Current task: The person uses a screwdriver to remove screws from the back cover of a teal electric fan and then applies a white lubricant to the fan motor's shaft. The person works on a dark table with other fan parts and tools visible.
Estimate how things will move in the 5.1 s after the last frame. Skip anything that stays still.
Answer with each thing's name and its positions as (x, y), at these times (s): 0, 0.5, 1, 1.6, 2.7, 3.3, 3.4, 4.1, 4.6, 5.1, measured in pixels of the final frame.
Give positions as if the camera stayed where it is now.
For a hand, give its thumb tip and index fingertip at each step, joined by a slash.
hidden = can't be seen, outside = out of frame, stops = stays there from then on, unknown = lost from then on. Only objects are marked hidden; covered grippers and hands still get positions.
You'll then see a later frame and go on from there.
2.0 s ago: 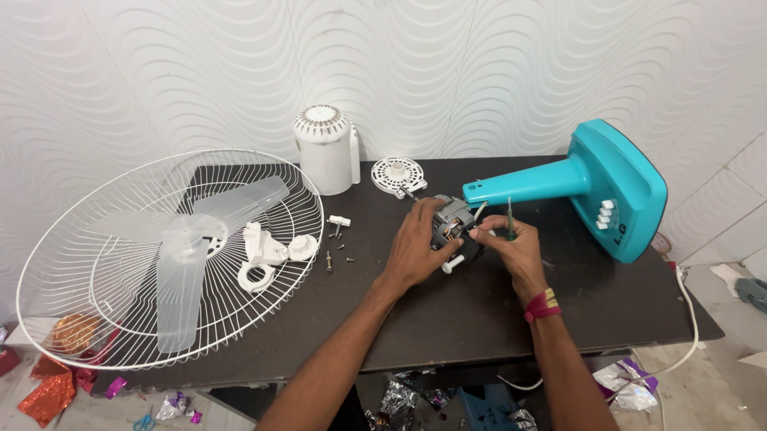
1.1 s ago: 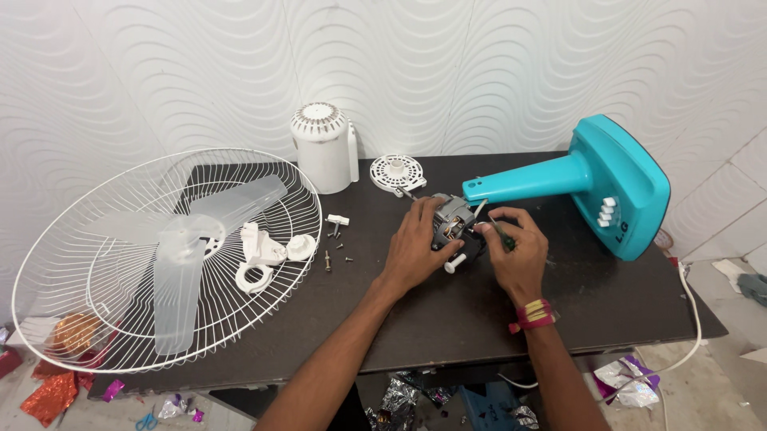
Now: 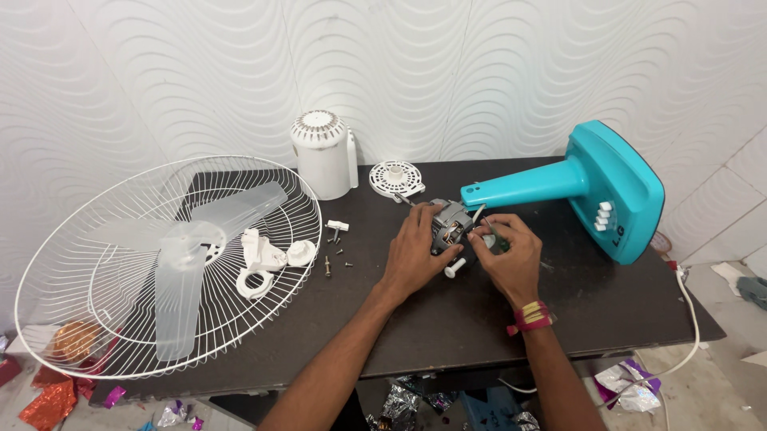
green-handled screwdriver: (495, 237) (493, 235) (487, 237) (486, 236) (493, 237) (499, 238) (503, 235) (510, 224) (499, 233) (499, 232)
left hand: (460, 248)/(437, 205) (460, 248)/(438, 207) (459, 248)/(438, 207) (460, 249)/(438, 208) (461, 249)/(437, 209) (462, 248)/(436, 209) (462, 248)/(436, 210) (458, 245)/(434, 207) (444, 235)/(421, 197) (445, 235)/(421, 196)
right hand: (473, 234)/(478, 227) (473, 234)/(478, 230) (470, 237)/(477, 232) (473, 232)/(480, 231) (473, 235)/(482, 229) (487, 235)/(486, 226) (497, 233)/(502, 220) (517, 223)/(514, 220) (508, 233)/(504, 225) (511, 230)/(506, 227)

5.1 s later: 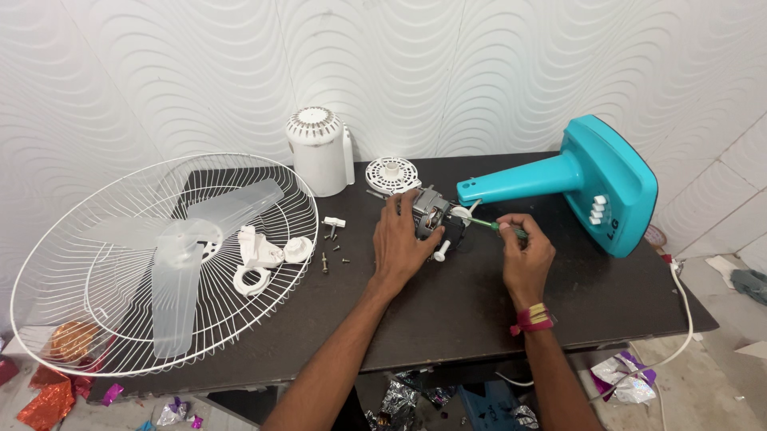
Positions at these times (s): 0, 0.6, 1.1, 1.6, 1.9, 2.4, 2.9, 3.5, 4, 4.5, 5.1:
right hand: (505, 224)/(500, 221) (497, 223)/(493, 222) (494, 220)/(493, 231) (495, 218)/(498, 237) (494, 226)/(501, 228) (497, 224)/(496, 228) (499, 218)/(497, 240) (507, 220)/(502, 225) (501, 224)/(500, 228) (499, 219)/(499, 218) (495, 224)/(495, 233)

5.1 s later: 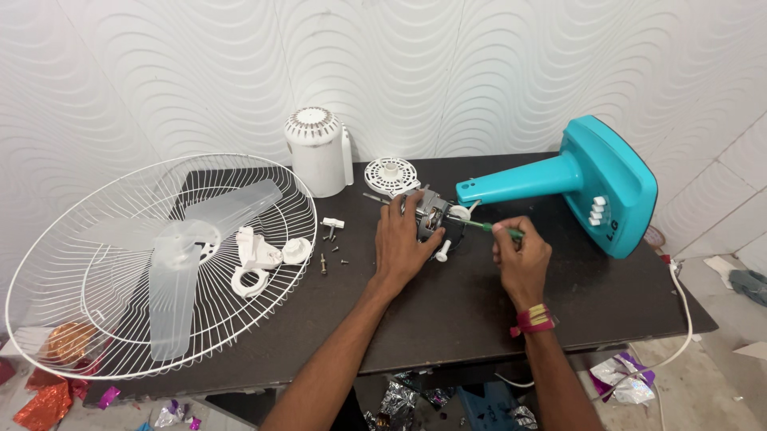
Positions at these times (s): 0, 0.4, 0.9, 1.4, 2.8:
green-handled screwdriver: (485, 226) (486, 226) (485, 226) (455, 269) (486, 228)
right hand: (497, 224)/(496, 233) (504, 223)/(502, 223) (502, 219)/(499, 234) (471, 245)/(481, 226) (490, 232)/(486, 216)

